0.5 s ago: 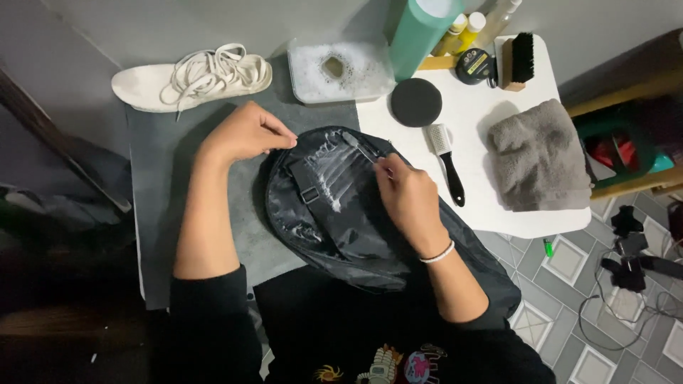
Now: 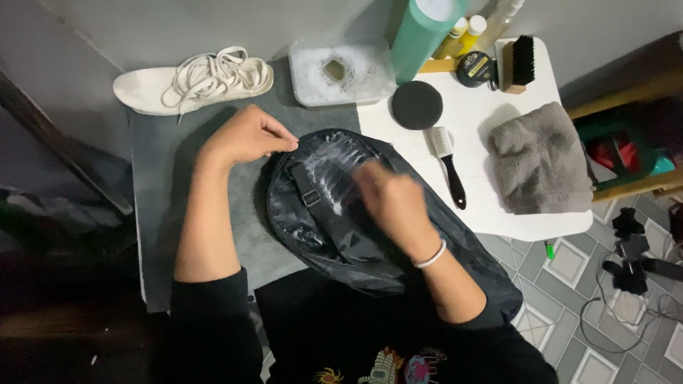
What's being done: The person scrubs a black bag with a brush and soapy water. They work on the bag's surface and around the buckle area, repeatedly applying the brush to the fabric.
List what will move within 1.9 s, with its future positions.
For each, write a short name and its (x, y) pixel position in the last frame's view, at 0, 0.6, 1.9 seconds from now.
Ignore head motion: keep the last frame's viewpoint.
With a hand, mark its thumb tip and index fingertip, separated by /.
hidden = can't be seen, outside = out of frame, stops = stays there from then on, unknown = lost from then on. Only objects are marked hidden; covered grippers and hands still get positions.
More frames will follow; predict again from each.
small gray scrubbing toothbrush: (353, 181) (350, 161) (359, 214)
right hand: (363, 185)/(362, 182) (365, 175)/(364, 176) (370, 224)/(376, 229)

